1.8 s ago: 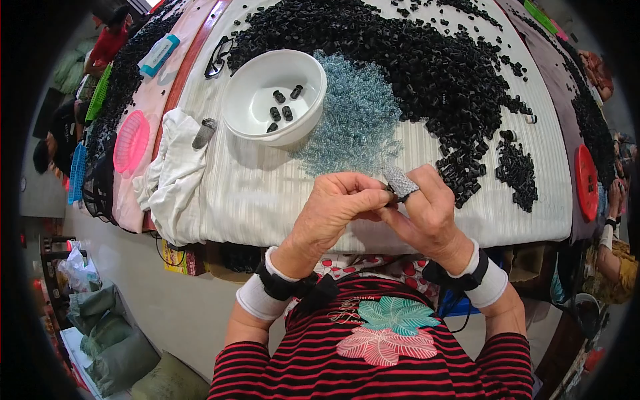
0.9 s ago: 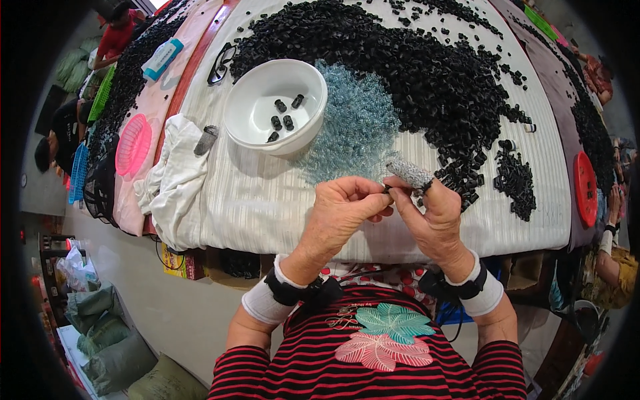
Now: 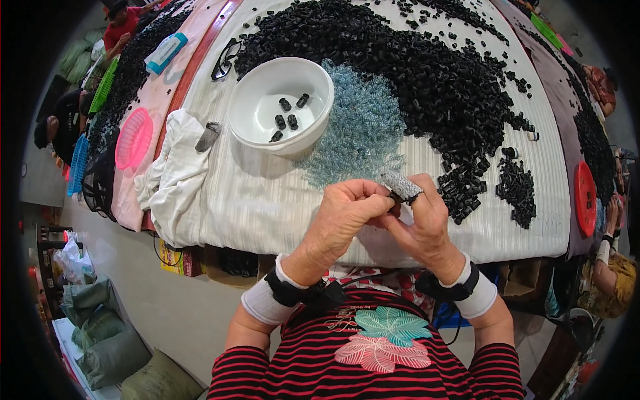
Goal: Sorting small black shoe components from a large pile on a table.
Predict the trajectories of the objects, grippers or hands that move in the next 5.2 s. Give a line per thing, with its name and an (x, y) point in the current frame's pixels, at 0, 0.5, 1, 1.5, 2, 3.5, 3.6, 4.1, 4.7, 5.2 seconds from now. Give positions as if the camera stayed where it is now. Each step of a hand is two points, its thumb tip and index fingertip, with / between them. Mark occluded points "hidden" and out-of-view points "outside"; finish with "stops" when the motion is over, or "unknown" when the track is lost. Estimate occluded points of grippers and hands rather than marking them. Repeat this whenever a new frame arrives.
small black plastic cylinder: (394, 201) (393, 208) (398, 203) hidden hidden (263, 126) stops
left hand: (386, 200)/(390, 198) (387, 204)/(388, 204) (371, 191)/(387, 197) (372, 191)/(383, 201) (246, 123)/(273, 114) (351, 199)/(362, 198) stops
right hand: (382, 215)/(395, 191) (385, 216)/(404, 208) (389, 211)/(408, 200) (399, 218)/(411, 189) (460, 198)/(467, 199) (441, 178)/(433, 163) (443, 184)/(436, 168) (455, 150)/(454, 147) (456, 154)/(460, 155) (446, 162)/(447, 157)

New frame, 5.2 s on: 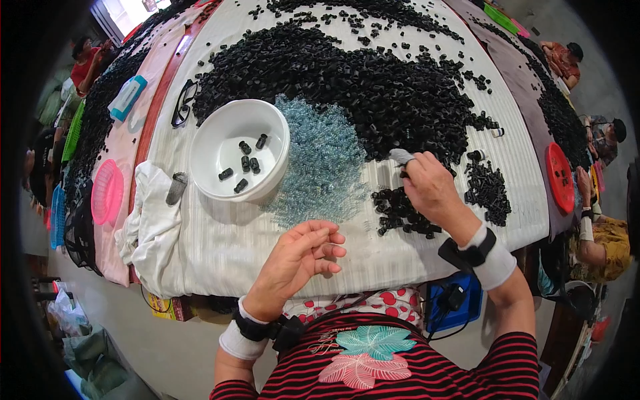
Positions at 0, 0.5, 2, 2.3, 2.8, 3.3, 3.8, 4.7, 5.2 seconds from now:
small black plastic socket: hidden (337, 231) (375, 223) (382, 222) (383, 227) (381, 232) (355, 231) (374, 233) (388, 234)
left hand: (323, 232)/(334, 229) (329, 226)/(337, 220) (362, 230)/(369, 214) (373, 226)/(378, 214) (379, 235)/(379, 220) (377, 242)/(375, 228) (352, 236)/(354, 229) (368, 241)/(369, 228) (386, 244)/(382, 229)
right hand: (410, 180)/(411, 175) (390, 185)/(390, 177) (386, 223)/(399, 179) (391, 223)/(398, 193) (397, 226)/(400, 206) (406, 228)/(411, 206) (390, 194)/(398, 195) (396, 228)/(391, 207) (404, 229)/(419, 187)

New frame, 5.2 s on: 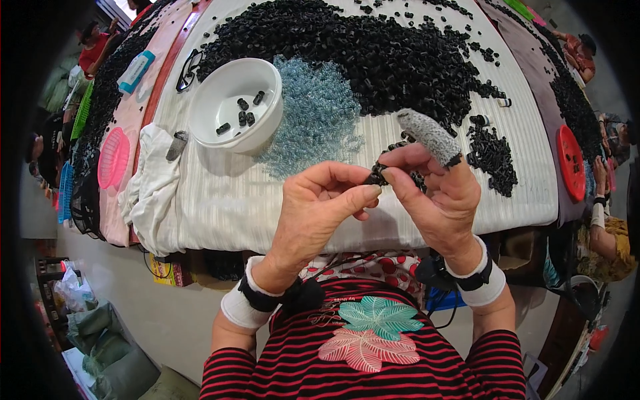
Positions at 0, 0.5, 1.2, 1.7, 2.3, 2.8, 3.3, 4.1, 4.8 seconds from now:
small black plastic socket: (375, 180) (382, 180) (368, 179) (378, 180) (374, 182) (249, 104) hidden hidden hidden
left hand: (372, 189)/(370, 176) (382, 185)/(380, 177) (359, 176)/(370, 173) (365, 172)/(371, 165) (363, 181)/(371, 184) (238, 109)/(257, 106) (261, 122)/(271, 113) (419, 237)/(420, 201) (415, 250)/(423, 198)
right hand: (392, 175)/(405, 127) (397, 177)/(410, 142) (366, 203)/(373, 160) (369, 188)/(379, 162) (364, 191)/(382, 180) (372, 134)/(380, 117) (435, 84)/(427, 93) (435, 71)/(445, 71) (446, 72)/(449, 83)

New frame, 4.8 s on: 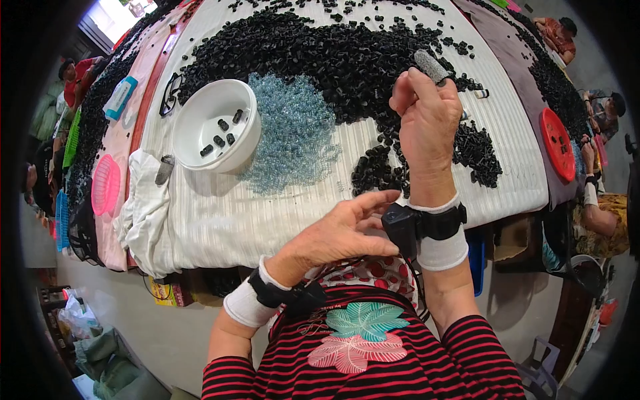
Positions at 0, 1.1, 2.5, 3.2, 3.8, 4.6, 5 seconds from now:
small black plastic socket: hidden hidden (451, 187) (346, 206) (307, 203) (322, 203) (332, 204)
left hand: (399, 250)/(404, 197) (292, 183)/(308, 172) (281, 187)/(295, 179) (337, 203)/(339, 196) (302, 206)/(307, 196) (319, 214)/(316, 197) (329, 212)/(327, 197)
right hand: (413, 70)/(417, 80) (383, 145)/(387, 142) (461, 181)/(466, 174) (357, 219)/(360, 211) (370, 195)/(365, 189) (335, 204)/(337, 195) (348, 210)/(351, 201)

